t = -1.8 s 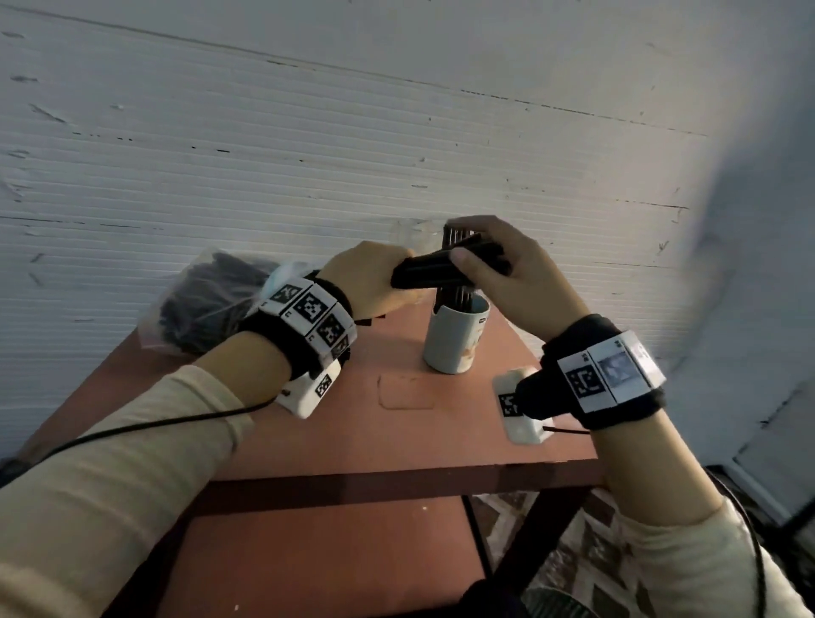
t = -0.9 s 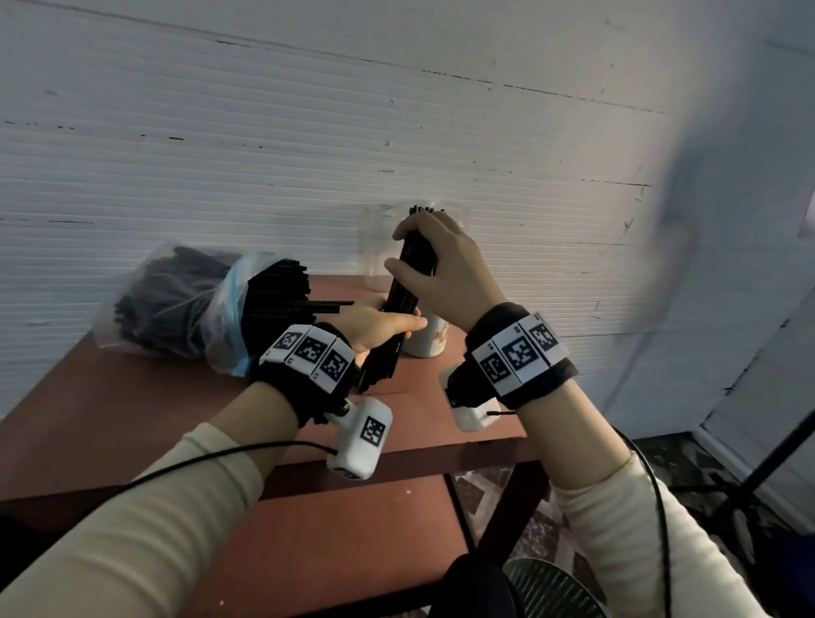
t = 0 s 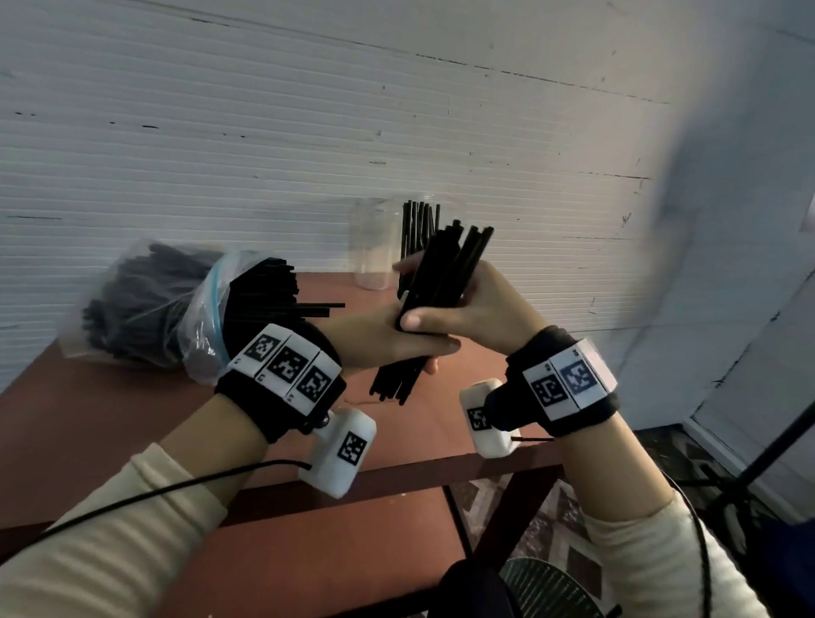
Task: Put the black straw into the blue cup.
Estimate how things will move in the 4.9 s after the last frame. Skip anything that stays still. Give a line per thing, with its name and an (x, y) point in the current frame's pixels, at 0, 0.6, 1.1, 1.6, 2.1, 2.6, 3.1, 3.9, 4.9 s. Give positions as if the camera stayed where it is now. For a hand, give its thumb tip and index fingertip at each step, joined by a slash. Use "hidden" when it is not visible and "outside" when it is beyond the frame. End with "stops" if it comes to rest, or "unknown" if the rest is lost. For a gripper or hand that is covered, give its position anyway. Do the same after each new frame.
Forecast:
bunch of black straws: (428, 310) (487, 203) (438, 246) hidden hidden hidden hidden hidden hidden
bunch of black straws: hidden hidden hidden hidden hidden hidden hidden (265, 314) (293, 300)
left hand: (455, 344)/(448, 353) (460, 304)/(383, 240) (462, 312)/(441, 283) (467, 309)/(427, 280) (398, 268)/(389, 228) (245, 289)/(236, 259) (199, 290)/(225, 259) (210, 300)/(226, 262) (311, 334)/(312, 279)
right hand: (395, 312)/(402, 274) (472, 171)/(485, 182) (421, 237)/(434, 238) (434, 217)/(436, 186) (433, 208)/(425, 197) (259, 328)/(256, 296) (250, 325)/(228, 300) (275, 342)/(257, 293) (312, 306)/(299, 285)

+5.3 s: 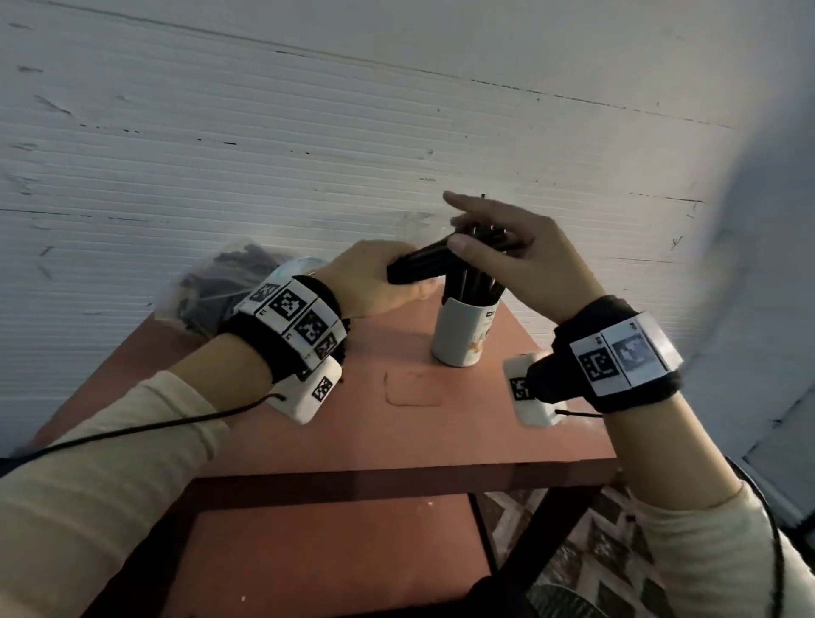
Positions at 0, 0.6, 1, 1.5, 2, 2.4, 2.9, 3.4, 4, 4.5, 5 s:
bunch of black straws: (420, 264) (440, 309) (439, 313) (433, 311) (442, 292) (482, 296) (519, 226) (491, 242) hidden hidden hidden
left hand: (438, 278)/(420, 283) (482, 303)/(466, 328) (473, 317)/(473, 298) (469, 314)/(453, 331) (482, 302)/(458, 328) (512, 342)/(486, 316) (502, 316)/(446, 255) (488, 318)/(468, 276) (490, 316)/(464, 273) (490, 317)/(467, 281) (391, 250)/(395, 220)
right hand: (451, 235)/(448, 188) (445, 231)/(429, 235) (430, 268)/(425, 217) (435, 264)/(428, 234) (442, 266)/(489, 181) (464, 282)/(465, 285) (502, 206)/(506, 214) (478, 216)/(501, 201) (481, 215)/(495, 179) (494, 214)/(501, 183) (455, 254)/(457, 247)

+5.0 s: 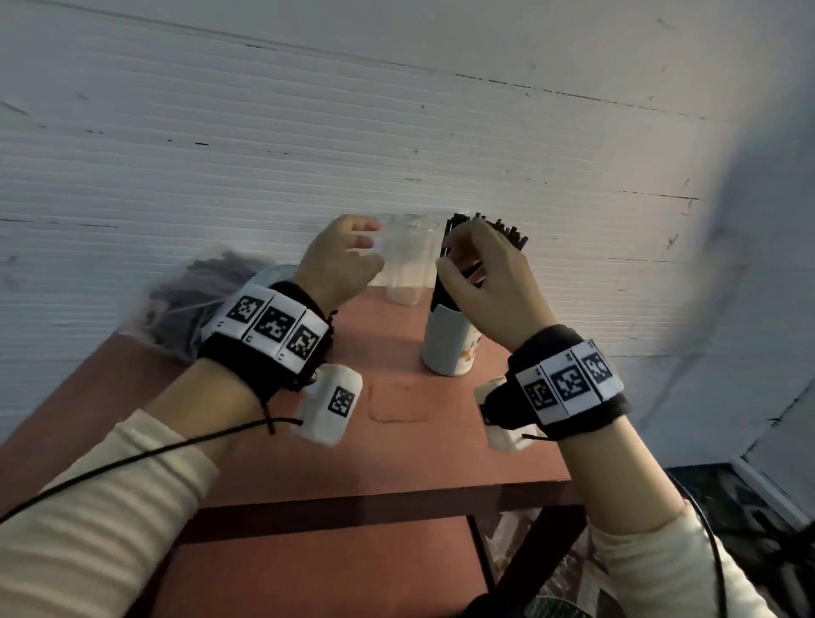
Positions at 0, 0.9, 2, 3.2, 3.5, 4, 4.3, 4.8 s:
bunch of black straws: hidden hidden (297, 309) (404, 280) (395, 323) (422, 328) (485, 286) (515, 224)
left hand: (372, 256)/(377, 224) (233, 317)/(250, 296) (296, 324)/(300, 273) (446, 293)/(436, 307) (446, 337)/(426, 352) (463, 355)/(435, 376) (505, 348)/(475, 294) (487, 330)/(470, 295)
right hand: (439, 261)/(441, 253) (266, 346)/(268, 329) (341, 336)/(312, 314) (409, 203)/(400, 157) (379, 271)/(363, 245) (401, 310)/(418, 248) (473, 249)/(482, 259) (504, 189)/(514, 199)

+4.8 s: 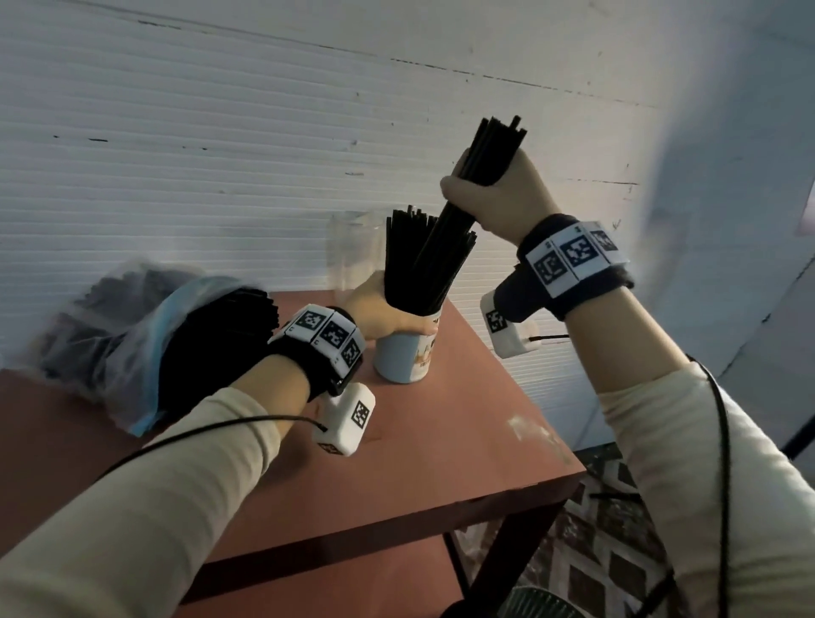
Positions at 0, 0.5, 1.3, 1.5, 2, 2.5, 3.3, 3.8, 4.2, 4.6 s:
bunch of black straws: (458, 219) (424, 245) hidden hidden hidden hidden hidden hidden hidden hidden
bunch of black straws: hidden hidden hidden hidden hidden hidden hidden hidden (212, 308) (254, 321)
left hand: (440, 334)/(421, 296) (441, 329)/(412, 276) (450, 331)/(415, 291) (448, 329)/(416, 296) (314, 304)/(333, 275) (160, 339)/(172, 318) (110, 326)/(140, 301) (127, 319)/(145, 293) (187, 319)/(174, 272) (270, 345)/(252, 326)
right hand: (444, 182)/(456, 193) (393, 219)/(425, 208) (430, 197)/(430, 183) (427, 211)/(415, 203) (376, 228)/(370, 199) (189, 344)/(192, 335) (173, 350)/(144, 329) (170, 324)/(151, 306) (237, 317)/(222, 302) (272, 328)/(253, 308)

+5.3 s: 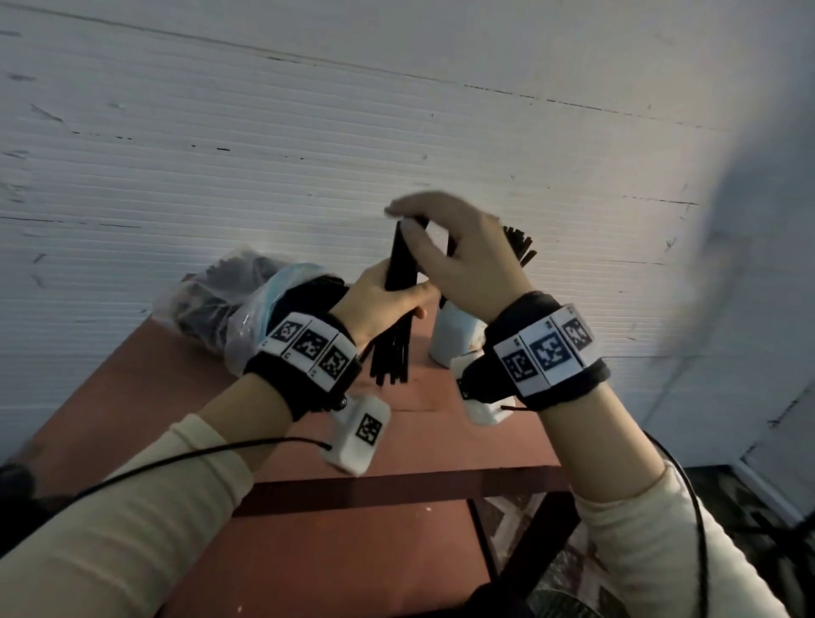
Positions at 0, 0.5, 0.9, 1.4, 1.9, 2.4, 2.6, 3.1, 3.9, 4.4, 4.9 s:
bunch of black straws: (399, 296) (393, 320) (409, 305) (516, 244) (527, 219) (488, 244) (487, 241) hidden hidden hidden hidden
left hand: (448, 283)/(431, 285) (436, 337)/(427, 343) (458, 326)/(433, 349) (500, 294)/(438, 231) (493, 317)/(480, 290) (487, 320)/(474, 285) (492, 317)/(473, 285) (495, 316)/(467, 277) (439, 300)/(422, 257) (285, 302)/(287, 279) (244, 308)/(275, 282)
right hand: (413, 216)/(393, 201) (383, 267)/(375, 235) (414, 284)/(444, 201) (499, 216)/(511, 222) (524, 184)/(531, 189) (461, 230)/(487, 233) (465, 231)/(494, 194) (473, 243)/(482, 205) (465, 220)/(458, 196) (304, 308)/(306, 299) (282, 340)/(264, 305)

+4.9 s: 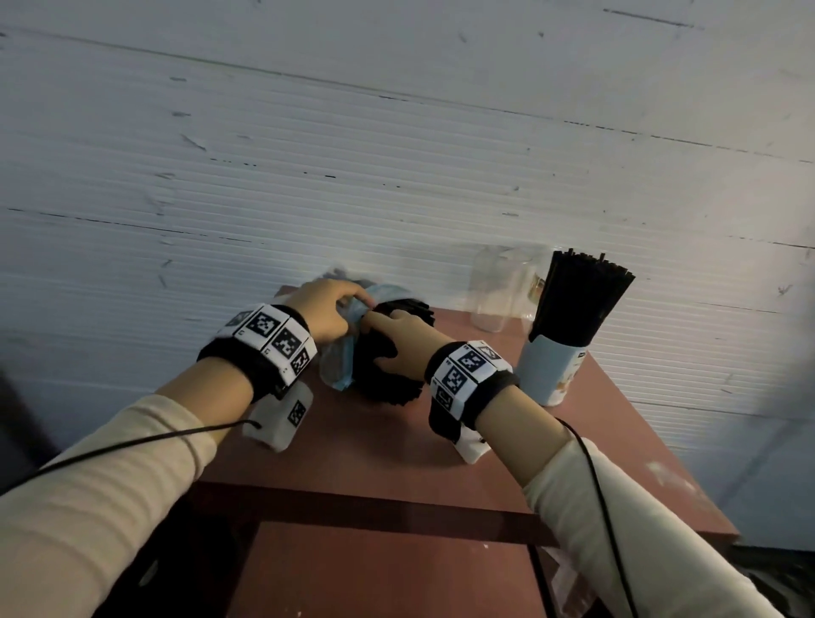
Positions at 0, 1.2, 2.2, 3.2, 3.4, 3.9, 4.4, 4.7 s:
bunch of black straws: hidden hidden (421, 337) (507, 355) (507, 347) (511, 352) (567, 356) (660, 273)
left hand: (345, 325)/(373, 303) (352, 333)/(370, 303) (423, 365)/(432, 330) (546, 360)/(535, 373) (548, 355)/(541, 359) (540, 368)/(516, 404) (597, 398)/(566, 416) (584, 371)/(534, 300)
right hand: (375, 358)/(361, 323) (387, 356)/(374, 337) (455, 364)/(433, 347) (511, 291)/(494, 270) (510, 285)/(505, 248) (519, 294)/(514, 276) (533, 339)/(537, 338) (641, 246)/(639, 261)

